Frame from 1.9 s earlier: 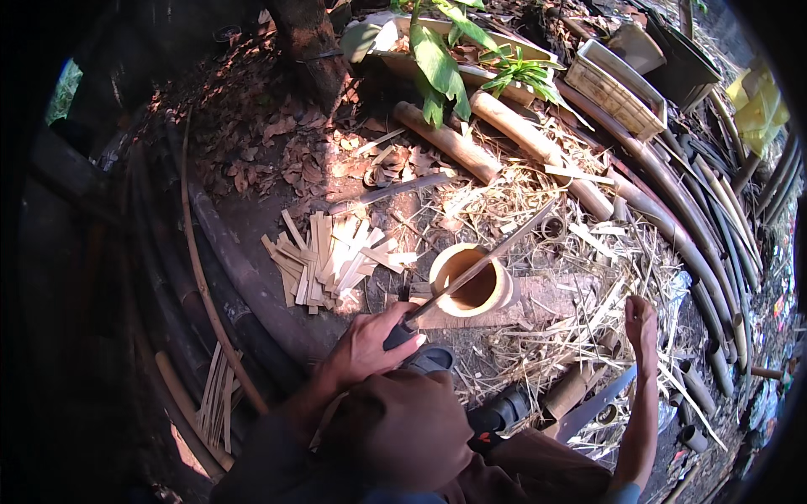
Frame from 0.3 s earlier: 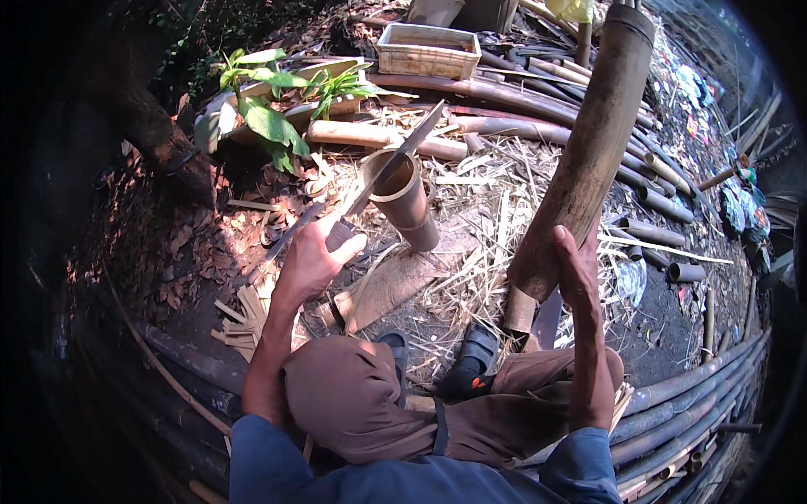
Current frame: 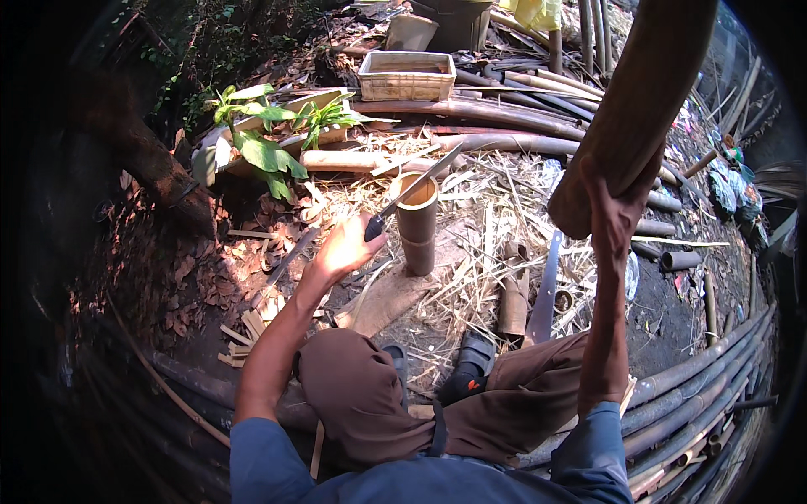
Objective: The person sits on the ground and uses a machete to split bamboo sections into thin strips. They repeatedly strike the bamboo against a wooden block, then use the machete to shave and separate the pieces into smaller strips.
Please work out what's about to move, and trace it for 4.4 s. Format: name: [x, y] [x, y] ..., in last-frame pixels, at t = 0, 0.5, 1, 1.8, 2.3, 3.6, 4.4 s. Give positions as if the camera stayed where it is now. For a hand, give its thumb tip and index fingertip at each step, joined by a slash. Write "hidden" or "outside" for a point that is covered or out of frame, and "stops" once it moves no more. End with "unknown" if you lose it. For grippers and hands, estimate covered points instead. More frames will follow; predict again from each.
machete with black handle: [414, 186] [405, 212] [394, 179] [388, 209] [374, 228] hidden [428, 158]
thick bamboo club: [637, 101] [410, 173] [656, 33] [598, 100] [474, 193] [461, 246] [472, 227]
bamboo section: [417, 224] [417, 224] [417, 224] [431, 228] [429, 241] [461, 200] [462, 160]
left hand: [387, 238]/[369, 234] [386, 239]/[363, 228] [379, 228]/[364, 221] [348, 250]/[343, 244] [332, 263]/[324, 249] [440, 161]/[441, 143] [429, 168]/[413, 147]
right hand: [588, 160]/[657, 132] [501, 245]/[488, 171] [612, 56]/[674, 2] [549, 100]/[589, 44] [492, 269]/[506, 204] [511, 299]/[504, 258] [520, 289]/[516, 241]

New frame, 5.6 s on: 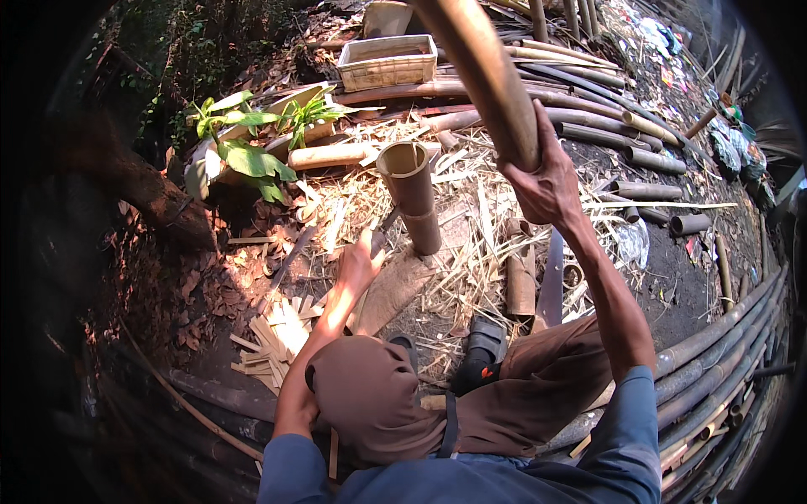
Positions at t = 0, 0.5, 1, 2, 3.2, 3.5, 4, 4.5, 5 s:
machete with black handle: [388, 223] [402, 235] [403, 255] [414, 238] [415, 236] [396, 243] [454, 246] [437, 264] [437, 310]
thick bamboo club: [485, 69] [465, 124] [471, 178] [361, 186] stops
bamboo section: [414, 198] [421, 198] [414, 208] [402, 216] [375, 204] [366, 208] [403, 215] [349, 225] [365, 221]
split bamboo half: hidden hidden hidden hidden [422, 184] [384, 209] [452, 166] [494, 183] [494, 183]
left hand: [382, 251]/[371, 239] [395, 261]/[387, 252] [398, 278]/[393, 269] [413, 243]/[361, 167] [351, 153]/[360, 147] [355, 174]/[362, 158] [406, 174]/[409, 157] [313, 197]/[308, 174] [340, 194]/[333, 168]
right hand: [507, 164]/[542, 99] [493, 215]/[517, 158] [510, 244]/[509, 191] [423, 283]/[426, 278] [432, 259]/[421, 283] [404, 265]/[408, 270] [478, 269]/[473, 289] [446, 311]/[452, 315] [455, 338]/[463, 351]

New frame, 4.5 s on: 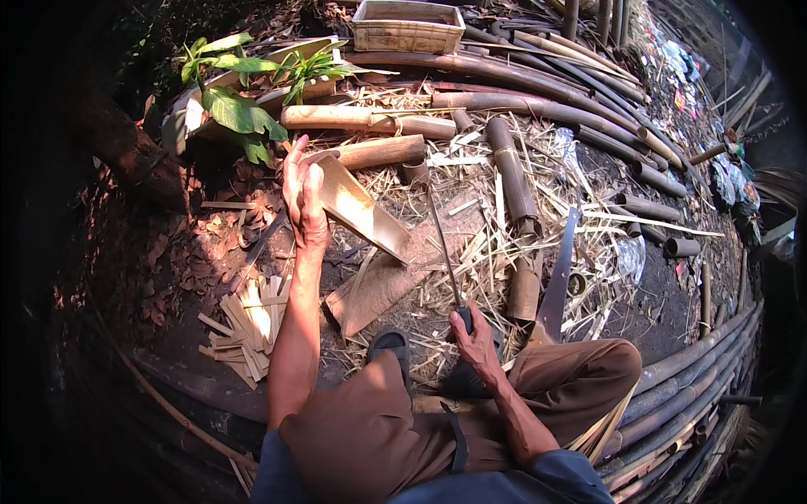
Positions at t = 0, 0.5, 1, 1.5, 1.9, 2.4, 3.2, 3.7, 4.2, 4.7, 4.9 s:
machete with black handle: [446, 258] [438, 308] [444, 280] [501, 302] [477, 299] [440, 299] [456, 216] [425, 196] [417, 199] [420, 186] [433, 159]
bamboo section: [357, 208] [378, 205] [378, 218] [379, 212] [378, 221] [357, 239] [373, 208] [404, 230] [410, 232] [411, 215] [423, 224]
left hand: [316, 169]/[309, 138] [352, 168]/[344, 133] [376, 169]/[388, 155] [340, 173]/[346, 146] [336, 181]/[337, 152] [311, 237]/[311, 181] [376, 201]/[361, 185] [414, 239]/[408, 227] [420, 246]/[413, 229] [414, 241]/[411, 223] [387, 263]/[389, 238]
right hand: [453, 313]/[457, 317] [457, 340]/[461, 354] [472, 314]/[481, 322] [461, 363]/[453, 339] [444, 347]/[442, 336] [453, 333]/[450, 345] [478, 303]/[476, 277] [462, 285]/[454, 263] [456, 280]/[452, 260] [454, 264]/[456, 254] [476, 259]/[476, 262]

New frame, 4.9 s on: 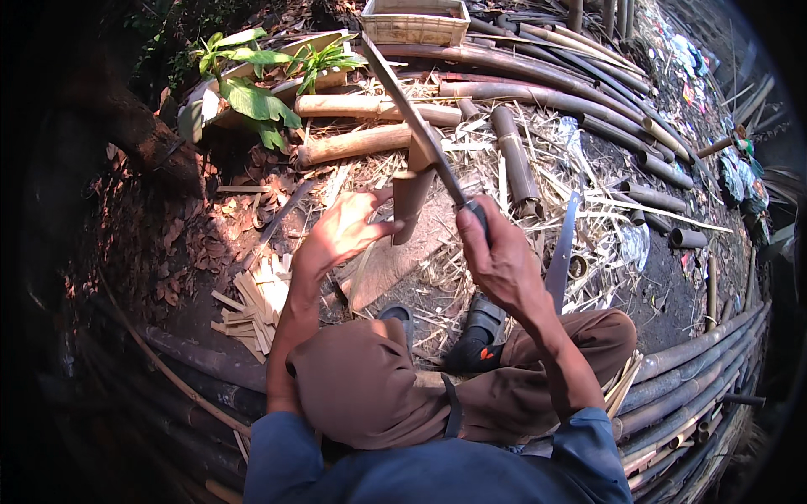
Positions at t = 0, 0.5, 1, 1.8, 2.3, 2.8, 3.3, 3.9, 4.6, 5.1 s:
machete with black handle: [422, 132] [394, 172] [401, 161] [432, 221] [442, 239] [438, 242] [428, 187] [410, 252] [418, 266] [546, 176]
bamboo section: [414, 189] [386, 196] [394, 172] [368, 292] [423, 307] [324, 211] [427, 253] [360, 210] [369, 214] [338, 277]
curved split bamboo piece: hidden hidden hidden [429, 257] [459, 210] stops
left hand: [384, 229]/[387, 208] [380, 37]/[373, 9] [341, 57]/outside [312, 212]/[299, 214] [419, 332]/[435, 319] [300, 207]/[306, 208] [382, 269]/[385, 278] [316, 170]/[312, 158] [331, 183]/[331, 176] [270, 274]/[295, 250]
right hand: [460, 219]/[464, 226] [438, 218]/[445, 221] [452, 206]/[461, 221] [413, 272]/[422, 268] [453, 262]/[461, 275] [446, 281]/[448, 289] [435, 250]/[443, 245] [431, 314]/[439, 296] [428, 293]/[435, 298] [536, 213]/[516, 215]

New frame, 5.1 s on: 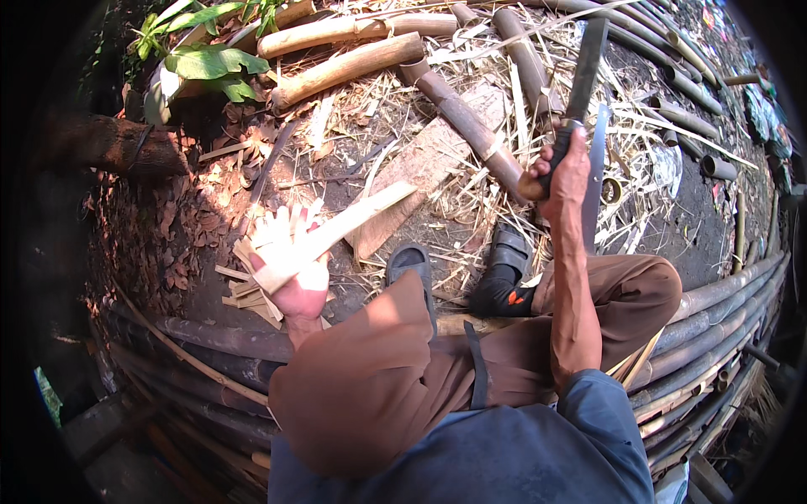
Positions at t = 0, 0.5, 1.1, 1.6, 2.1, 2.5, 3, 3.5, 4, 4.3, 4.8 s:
machete with black handle: [580, 88] [506, 172] [448, 128] [373, 119] [373, 124] [389, 141] [431, 122] [420, 151] [415, 181] [393, 194] [456, 220]
bamboo section: [334, 233] [316, 184] [350, 142] [387, 161] [393, 166] [385, 150] [387, 92] [396, 125] [381, 151] [348, 153] [318, 196]
narrow bamboo strip: hidden hidden hidden hidden hidden hidden hidden [404, 84] [380, 100] [353, 133] [343, 161]
left hand: [254, 251]/[280, 212] [316, 200]/[296, 177] [348, 127]/[340, 130] [403, 159]/[393, 148] [297, 145]/[274, 102] [388, 16]/outside [408, 3]/outside [408, 86]/[412, 64] [379, 83]/[379, 73] [330, 120]/[328, 111] [227, 157]/[243, 152]
right hand: [571, 134]/[545, 135] [512, 213]/[505, 227] [491, 222]/[481, 207] [455, 221]/[443, 190] [436, 227]/[437, 187] [441, 201]/[439, 166] [468, 178]/[462, 154] [429, 198]/[441, 197] [439, 229]/[446, 226] [421, 237]/[428, 231] [472, 258]/[477, 256]

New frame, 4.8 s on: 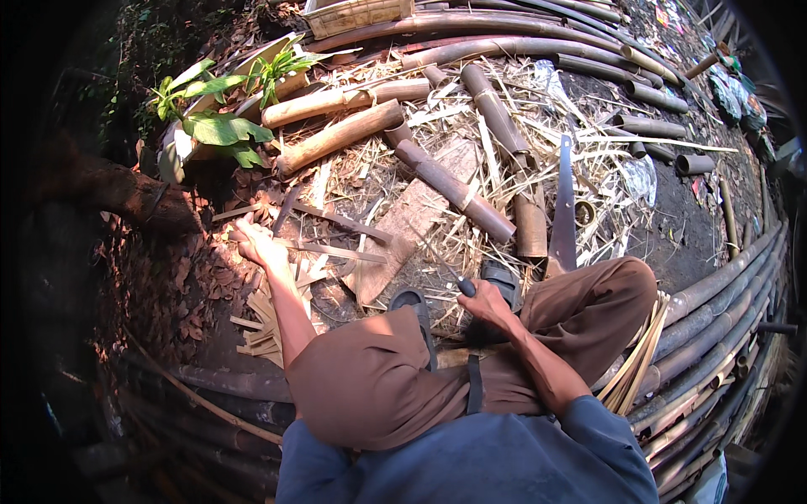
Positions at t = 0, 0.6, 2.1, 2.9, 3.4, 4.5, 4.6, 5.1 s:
machete with black handle: [444, 262] [394, 243] [410, 247] [378, 231] [356, 228] [414, 220] [413, 219] [432, 215]
bamboo section: [322, 249] [332, 218] [354, 218] [358, 221] [356, 222] [383, 229] [359, 225] [352, 203]
left hand: [243, 215]/[255, 211] [264, 211]/[283, 204] [274, 223]/[292, 216] [271, 211]/[297, 224] [271, 217]/[299, 232] [374, 225]/[372, 216] [350, 205]/[362, 200] [355, 198]/[370, 205]
right hand: [462, 294]/[467, 292] [413, 270]/[423, 267] [412, 267]/[420, 273] [406, 267]/[414, 270] [391, 265]/[400, 265] [432, 256]/[438, 267] [430, 256]/[436, 268] [441, 250]/[442, 262]

